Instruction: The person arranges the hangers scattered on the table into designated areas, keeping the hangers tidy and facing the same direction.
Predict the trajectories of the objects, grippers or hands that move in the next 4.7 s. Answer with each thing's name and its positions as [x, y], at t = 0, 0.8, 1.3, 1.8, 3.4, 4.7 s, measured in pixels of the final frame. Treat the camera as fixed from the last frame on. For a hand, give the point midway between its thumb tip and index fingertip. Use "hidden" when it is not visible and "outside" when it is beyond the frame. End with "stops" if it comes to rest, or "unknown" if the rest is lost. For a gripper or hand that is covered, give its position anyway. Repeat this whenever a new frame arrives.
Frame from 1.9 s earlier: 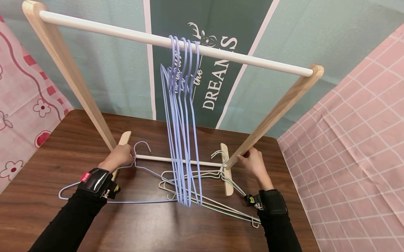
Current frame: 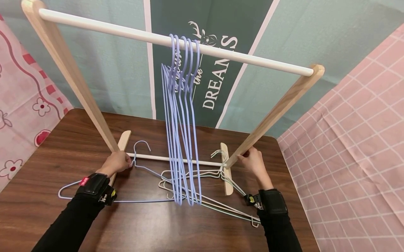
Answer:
light blue hanger: [129, 184] [128, 184] [125, 185] [125, 185] [124, 188] [126, 164]
left hand: [131, 168] [129, 168] [126, 169] [125, 169] [125, 178] [123, 156]

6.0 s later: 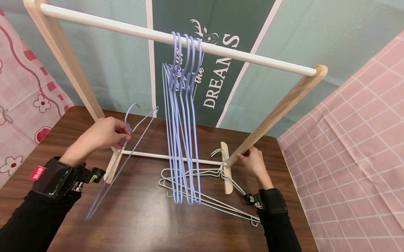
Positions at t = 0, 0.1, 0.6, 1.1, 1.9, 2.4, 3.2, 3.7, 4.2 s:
light blue hanger: [126, 150] [128, 149] [133, 143] [139, 133] [145, 118] [151, 110] [162, 103] [165, 106] [168, 121]
left hand: [131, 139] [132, 138] [135, 130] [140, 120] [150, 103] [157, 93] [168, 82] [171, 85] [172, 89]

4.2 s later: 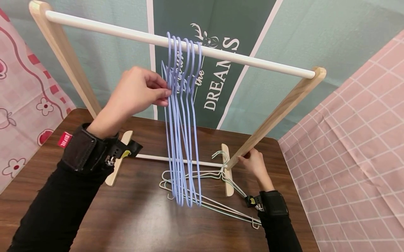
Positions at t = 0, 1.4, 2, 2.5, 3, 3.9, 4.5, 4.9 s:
left hand: [172, 92] [158, 103] [145, 128] [130, 148] [115, 156] [117, 140] stops
right hand: [245, 156] [246, 156] [246, 156] [246, 155] [245, 155] [245, 155] [244, 158] [240, 170]

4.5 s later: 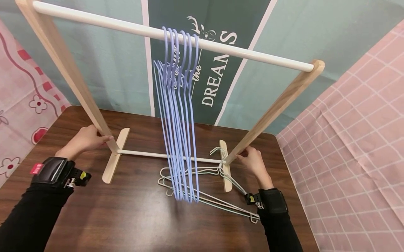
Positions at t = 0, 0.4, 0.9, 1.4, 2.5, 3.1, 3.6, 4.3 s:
right hand: [243, 154] [239, 167] [231, 169] [228, 169] [230, 173] [229, 172] stops

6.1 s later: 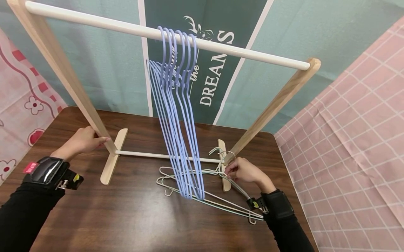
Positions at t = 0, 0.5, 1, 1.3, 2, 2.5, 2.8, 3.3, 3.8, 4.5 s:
white hanger with metal hook: [215, 187] [218, 184] [222, 179] [224, 174] [230, 162] [230, 149] [229, 142] [226, 129] [220, 115] hidden
right hand: [231, 178] [233, 177] [237, 174] [236, 170] [239, 156] [244, 144] [242, 136] [238, 122] [233, 105] unknown

